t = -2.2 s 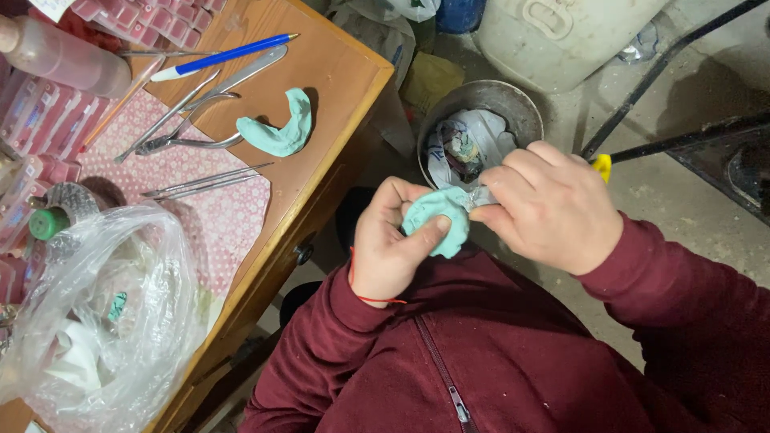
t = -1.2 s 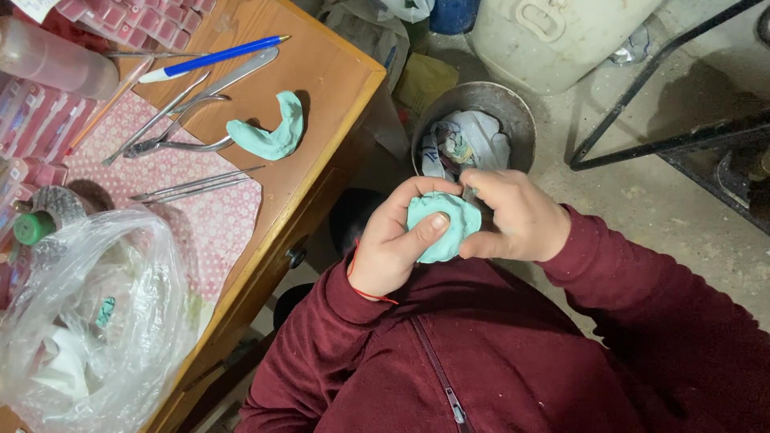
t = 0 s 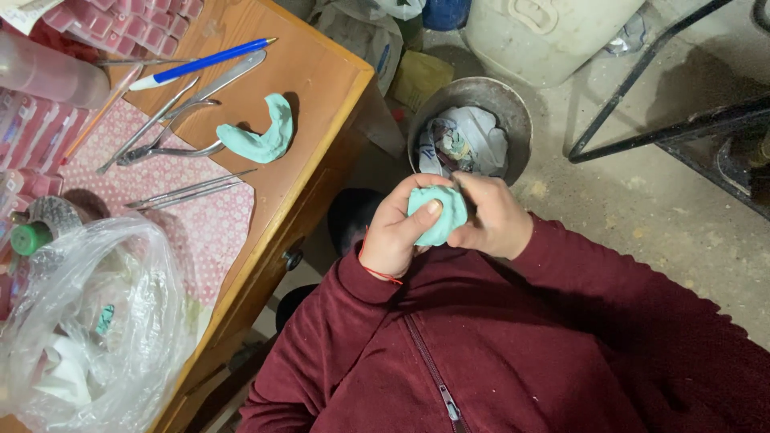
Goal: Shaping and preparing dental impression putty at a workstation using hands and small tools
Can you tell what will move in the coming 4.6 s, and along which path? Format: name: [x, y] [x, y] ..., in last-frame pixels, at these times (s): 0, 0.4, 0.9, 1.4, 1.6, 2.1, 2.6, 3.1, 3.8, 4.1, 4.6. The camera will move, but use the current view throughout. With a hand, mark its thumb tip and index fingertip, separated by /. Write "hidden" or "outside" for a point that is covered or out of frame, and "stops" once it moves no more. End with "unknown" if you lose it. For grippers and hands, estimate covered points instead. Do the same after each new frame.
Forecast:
round mint-green dental cast: [437, 214] [430, 205] [429, 218] [418, 200] [424, 212] [431, 219] [417, 201] [421, 209] [429, 222] [421, 211] [427, 222]
left hand: [440, 201]/[449, 183] [432, 193]/[437, 177] [434, 208]/[440, 186] [415, 190]/[421, 175] [424, 203]/[424, 182] [430, 206]/[442, 181] [411, 191]/[412, 166] [418, 197]/[426, 173] [435, 217]/[440, 182] [422, 209]/[420, 180] [438, 218]/[440, 189]
right hand: [446, 251]/[458, 206] [441, 215]/[468, 212] [447, 254]/[463, 201] [436, 207]/[461, 206] [452, 225]/[464, 192] [449, 256]/[453, 197] [434, 217]/[453, 214] [433, 233]/[461, 211] [453, 273]/[446, 195] [453, 238]/[455, 204] [453, 258]/[446, 202]

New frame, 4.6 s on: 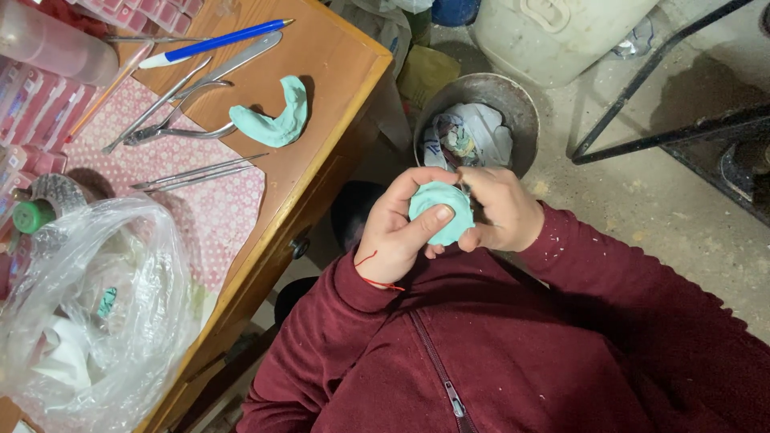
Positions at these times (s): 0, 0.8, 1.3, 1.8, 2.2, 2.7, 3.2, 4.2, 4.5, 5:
round mint-green dental cast: [440, 213] [437, 207] [444, 212] [439, 204] [443, 198] [447, 204] [439, 197] [439, 198] [437, 194] [426, 184]
yellow utility knife: [466, 189] hidden hidden hidden [490, 182] [472, 183] [467, 179] [457, 170] hidden hidden
left hand: [452, 209]/[454, 179] [443, 198]/[444, 172] [453, 203]/[456, 183] [446, 195]/[446, 176] [444, 186]/[445, 174] [451, 186]/[458, 171] [441, 179]/[444, 168] [439, 175]/[446, 168] [429, 174]/[436, 168] [418, 168]/[423, 162]
right hand: [464, 251]/[456, 195] [457, 198]/[459, 205] [462, 203]/[471, 215] [460, 193]/[479, 209] [475, 239]/[486, 179] [462, 250]/[468, 187] [441, 219]/[455, 188] [443, 222]/[470, 190] [439, 208]/[463, 200] [439, 185]/[462, 207]

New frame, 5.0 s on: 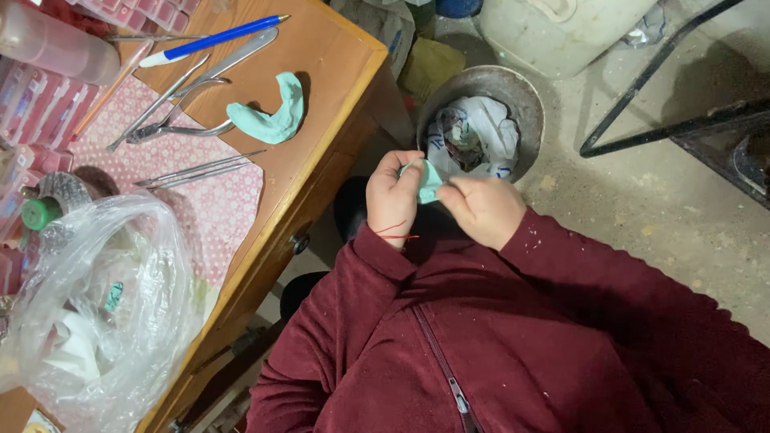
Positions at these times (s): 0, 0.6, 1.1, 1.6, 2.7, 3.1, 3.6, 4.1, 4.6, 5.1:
round mint-green dental cast: [425, 180] [436, 195] [419, 173] [429, 165] [429, 177] [419, 167] [401, 202] [313, 281] [216, 382] [175, 405]
yellow utility knife: hidden hidden hidden [510, 134] [490, 182] [482, 200] [528, 206] [216, 417] outside outside
left hand: [417, 165]/[421, 158] [427, 175]/[437, 159] [409, 158]/[412, 146] [435, 157]/[418, 147] [419, 153]/[431, 153] [423, 170]/[403, 155] [401, 205]/[386, 169] [285, 304]/[268, 299] [173, 415]/[156, 417] [166, 413]/[141, 410]
right hand: [436, 181]/[460, 203] [435, 231]/[457, 187] [431, 178]/[447, 191] [486, 182]/[511, 168] [436, 192]/[459, 183] [478, 171]/[484, 140] [555, 211]/[558, 207] [343, 260]/[328, 227] [248, 342]/[224, 334] [194, 426]/[227, 342]

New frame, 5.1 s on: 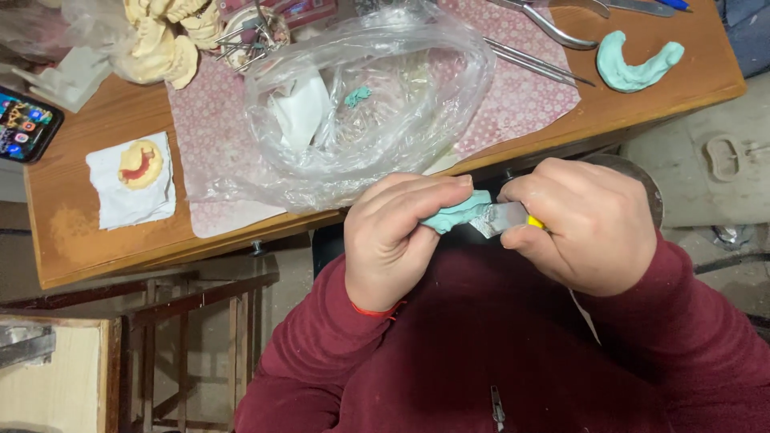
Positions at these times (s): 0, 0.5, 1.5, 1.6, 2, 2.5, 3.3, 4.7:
round mint-green dental cast: [457, 213] [458, 211] [539, 95] [542, 94] [530, 94] stops
yellow utility knife: [529, 220] [533, 206] outside outside [651, 28] [637, 35] stops
clear plastic bag: [355, 111] [355, 111] [355, 111] [355, 111] [355, 111] [379, 104] [343, 142] [343, 142]
white paper note: [301, 111] [301, 111] [301, 111] [301, 111] [301, 111] [299, 107] [290, 107] [473, 196]
left hand: [425, 216]/[464, 193] [422, 217]/[468, 188] [540, 89]/[537, 74] [536, 87]/[533, 77] [424, 123]/[432, 101] [309, 134]/[291, 140] [229, 87]/[270, 149] [431, 231]/[414, 153]
right hand: [510, 238]/[510, 199] [503, 226]/[526, 197] [702, 72]/[727, 22] [674, 65]/[696, 17] [645, 60]/[652, 41] unknown

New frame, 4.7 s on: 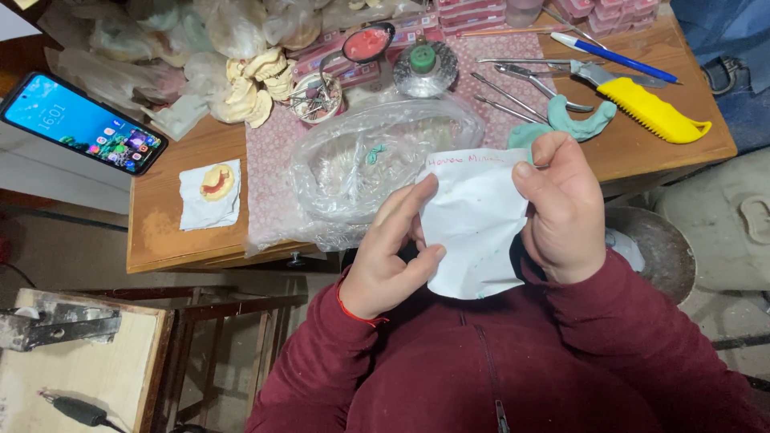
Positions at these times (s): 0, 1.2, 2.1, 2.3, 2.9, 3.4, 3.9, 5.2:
clear plastic bag: [373, 168] [373, 168] [373, 168] [373, 168] [369, 182] [589, 281] [716, 291] [674, 268]
white paper note: [475, 223] [476, 227] [538, 188] [552, 94] [548, 88] stops
left hand: [437, 247]/[426, 182] [445, 252]/[476, 227] [509, 206]/[509, 151] [453, 205]/[408, 129] [301, 214]/[302, 170] [527, 276]/[492, 260] [702, 236]/[710, 226] [637, 251]/[631, 246]
right hand: [521, 164]/[542, 161] [505, 259]/[500, 217] [573, 204]/[571, 163] [590, 117]/[594, 68] [400, 180]/[396, 99] [661, 243]/[661, 235] outside [682, 336]/[683, 331]

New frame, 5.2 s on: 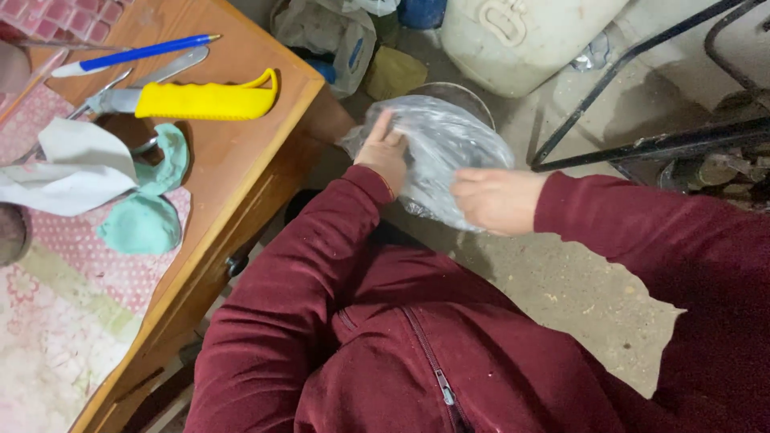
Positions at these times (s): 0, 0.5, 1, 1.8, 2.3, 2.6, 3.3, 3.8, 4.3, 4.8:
round mint-green dental cast: [140, 224] [140, 224] [140, 224] [140, 224] [140, 224] [140, 224] [140, 224] [140, 224] [106, 247] outside
clear plastic bag: [439, 159] [463, 158] [469, 172] outside outside outside outside stops
white paper note: [66, 168] [66, 168] [66, 168] [66, 168] [66, 168] [66, 168] outside outside outside outside
left hand: [398, 173]/[398, 164] [436, 206]/[438, 205] [398, 214]/[395, 207] outside outside outside outside outside [9, 400]/outside [10, 401]/outside
right hand: [476, 218]/[477, 210] [456, 155]/[477, 164] [493, 200]/[519, 141] outside outside outside outside outside [103, 287]/[24, 261] outside

